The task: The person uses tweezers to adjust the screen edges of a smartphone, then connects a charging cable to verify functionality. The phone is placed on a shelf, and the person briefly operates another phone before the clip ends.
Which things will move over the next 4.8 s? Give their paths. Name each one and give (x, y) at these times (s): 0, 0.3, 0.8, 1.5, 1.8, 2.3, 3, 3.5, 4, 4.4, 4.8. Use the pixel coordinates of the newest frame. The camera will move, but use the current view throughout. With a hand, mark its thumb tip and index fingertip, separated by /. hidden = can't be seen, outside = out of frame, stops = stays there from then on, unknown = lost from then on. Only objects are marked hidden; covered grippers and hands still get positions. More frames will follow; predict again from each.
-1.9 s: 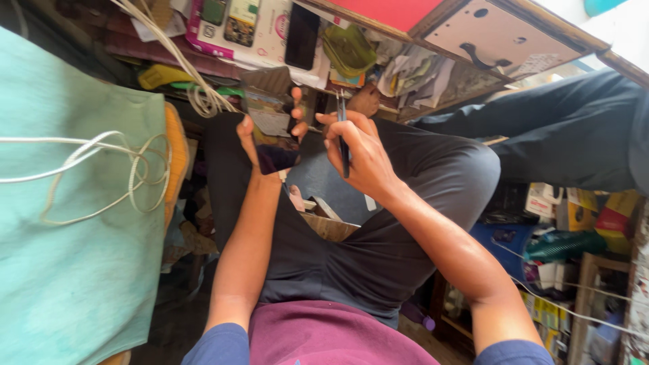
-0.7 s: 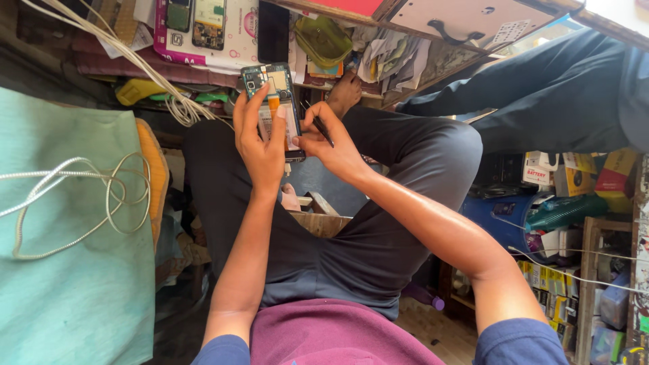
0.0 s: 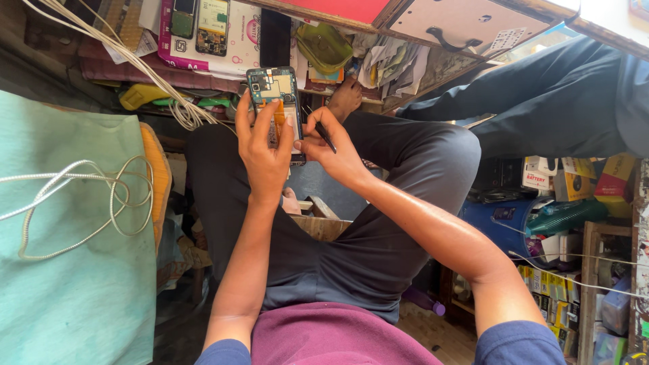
black smartphone with open back: (276, 114) (273, 113) (268, 111) (253, 117) (283, 128) (234, 105) (176, 95) (162, 100) (180, 108) (184, 133) (219, 143)
black metal tweezers: (323, 134) (318, 138) (312, 149) (319, 139) (324, 129) (297, 114) (252, 151) (261, 149) (267, 134) (253, 108) (314, 193)
charging cable with white plug: hidden hidden hidden (268, 175) (275, 181) (258, 161) (234, 144) (234, 136) (243, 123) (240, 102) hidden
left hand: (287, 120)/(276, 102) (299, 124)/(274, 103) (284, 119)/(267, 106) (225, 111)/(249, 86) (283, 119)/(281, 106) (225, 104)/(217, 90) (153, 104)/(142, 83) (126, 104)/(143, 73) (143, 105)/(170, 81) (141, 133)/(179, 107) (169, 144)/(224, 105)
right hand: (296, 144)/(310, 131) (299, 144)/(310, 136) (289, 152)/(302, 141) (295, 137)/(309, 129) (298, 125)/(313, 114) (274, 110)/(286, 103) (226, 144)/(246, 133) (237, 137)/(254, 132) (250, 124)/(259, 122) (242, 103)/(246, 98) (288, 219)/(294, 203)

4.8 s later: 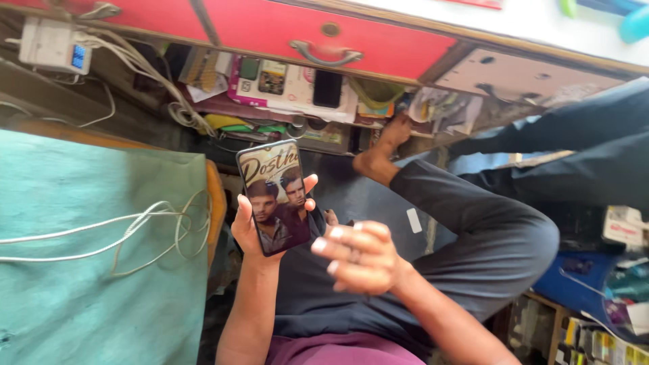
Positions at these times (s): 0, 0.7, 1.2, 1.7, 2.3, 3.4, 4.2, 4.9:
black smartphone with open back: (276, 198) (373, 242) (382, 199) (369, 166) (405, 135) outside outside outside
black metal tweezers: (353, 253) (503, 308) (431, 255) (424, 223) (503, 200) outside outside outside
left hand: (237, 197)/(284, 165) (344, 232)/(384, 205) (356, 192)/(369, 160) (340, 152)/(365, 118) (400, 120)/(407, 84) outside outside outside
right hand: (328, 275)/(334, 261) (488, 308)/(477, 297) (396, 275)/(410, 254) (395, 240)/(403, 224) (491, 235)/(483, 227) outside outside outside

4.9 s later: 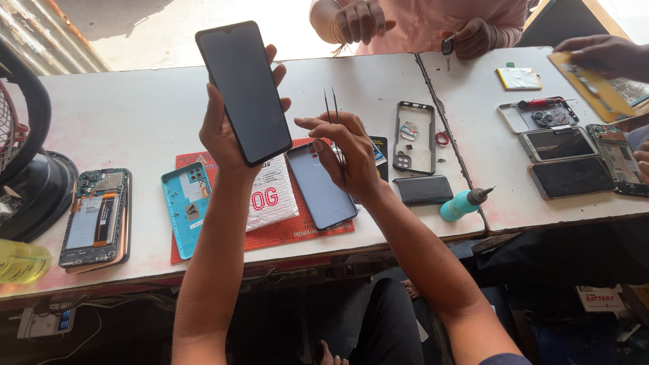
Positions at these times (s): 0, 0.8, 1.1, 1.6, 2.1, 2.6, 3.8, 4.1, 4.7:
black smartphone with open back: (244, 92) (311, 128) (266, 104) (267, 100) (267, 102) (265, 102) (260, 97) (247, 95) (253, 93)
black metal tweezers: (337, 134) (359, 122) (338, 155) (335, 146) (340, 136) (330, 151) (336, 130) (369, 110) (353, 136)
left hand: (206, 90)/(239, 48) (290, 112)/(311, 90) (231, 95)/(270, 61) (230, 93)/(261, 58) (229, 91)/(271, 60) (227, 93)/(264, 56) (296, 121)/(246, 90) (285, 111)/(232, 86) (287, 105)/(241, 81)
right hand: (313, 139)/(311, 137) (328, 131)/(335, 117) (316, 161)/(313, 160) (312, 151)/(312, 152) (317, 141)/(318, 139) (305, 152)/(307, 152) (319, 124)/(314, 121) (354, 102)/(347, 106) (333, 112)/(322, 123)

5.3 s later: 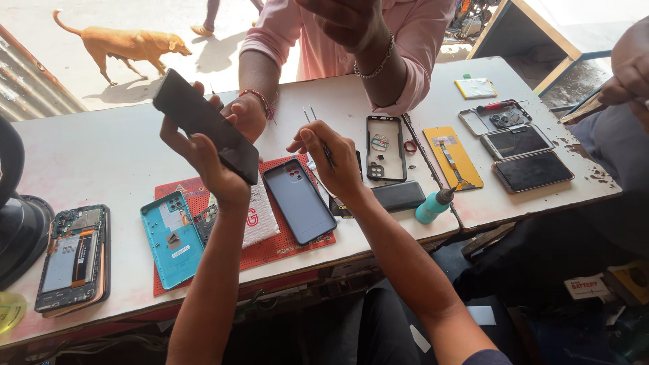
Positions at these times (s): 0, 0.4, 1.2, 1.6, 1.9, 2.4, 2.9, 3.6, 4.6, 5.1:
black smartphone with open back: (207, 126) (220, 120) (224, 122) stops
black metal tweezers: (321, 140) (320, 137) (318, 138) (318, 141) (318, 137) (319, 141) (321, 137) (297, 174) (303, 170) (308, 163)
left hand: (192, 131)/(181, 102) (183, 118)/(200, 86) (184, 118)/(209, 82) (187, 119)/(222, 82) (188, 117)/(216, 81) (188, 120)/(224, 83) (187, 118)/(228, 86) (183, 122)/(220, 82) stops
right hand: (306, 131)/(297, 138) (301, 145)/(296, 140) (300, 143)/(294, 138) (300, 142)/(295, 139) (301, 142)/(296, 138) (303, 142)/(297, 139) (303, 141)/(300, 138) (284, 179)/(276, 178) (287, 173)/(281, 174) (293, 167)/(286, 170)

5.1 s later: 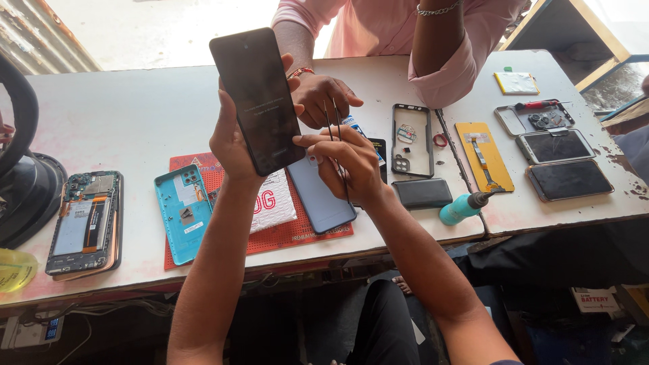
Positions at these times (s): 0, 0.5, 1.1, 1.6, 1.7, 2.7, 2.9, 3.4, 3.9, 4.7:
black smartphone with open back: (258, 100) (258, 102) (262, 98) (266, 100) (267, 101) (308, 124) (305, 122) (293, 116) (265, 104) (260, 99)
black metal tweezers: (338, 149) (350, 126) (337, 124) (335, 130) (337, 134) (375, 118) (376, 125) (379, 108) (317, 173) (316, 184)
left hand: (216, 92)/(253, 53) (220, 95)/(252, 54) (215, 90)/(268, 59) (221, 86)/(284, 67) (224, 86)/(286, 70) (276, 99)/(313, 80) (273, 97)/(310, 80) (258, 94)/(308, 80) (222, 89)/(280, 72) (218, 91)/(273, 67)
right hand: (321, 151)/(314, 154) (307, 147)/(324, 122) (293, 166)/(310, 124) (294, 169)/(307, 132) (295, 168)/(309, 131) (337, 122)/(348, 111) (340, 123)/(346, 117) (356, 104)/(354, 98) (322, 181)/(307, 177) (304, 155)/(310, 124)

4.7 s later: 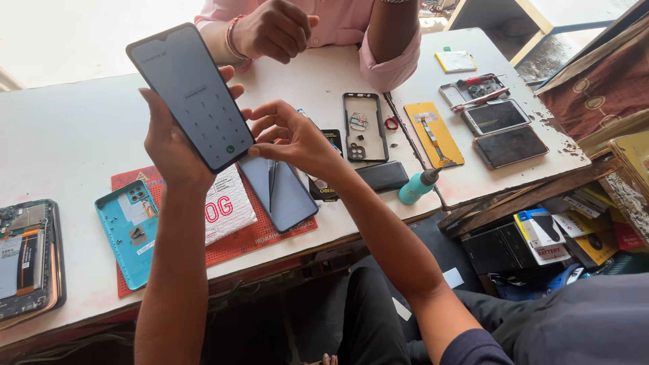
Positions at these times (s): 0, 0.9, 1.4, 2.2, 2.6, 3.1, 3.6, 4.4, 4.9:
black smartphone with open back: (192, 97) (208, 100) (203, 100) (206, 100) (203, 99) (202, 98) (79, 109) (85, 99) (86, 94)
left hand: (139, 93)/(201, 62) (157, 92)/(222, 67) (152, 92)/(218, 67) (154, 89)/(220, 66) (148, 89)/(216, 66) (151, 88)/(197, 59) (136, 122)/(66, 119) (138, 115)/(72, 109) (138, 115)/(74, 105)
right hand: (251, 151)/(253, 118) (258, 119)/(262, 121) (249, 133)/(256, 118) (258, 117)/(256, 119) (252, 130)/(257, 118) (266, 114)/(266, 115) (265, 117)/(263, 117) stops

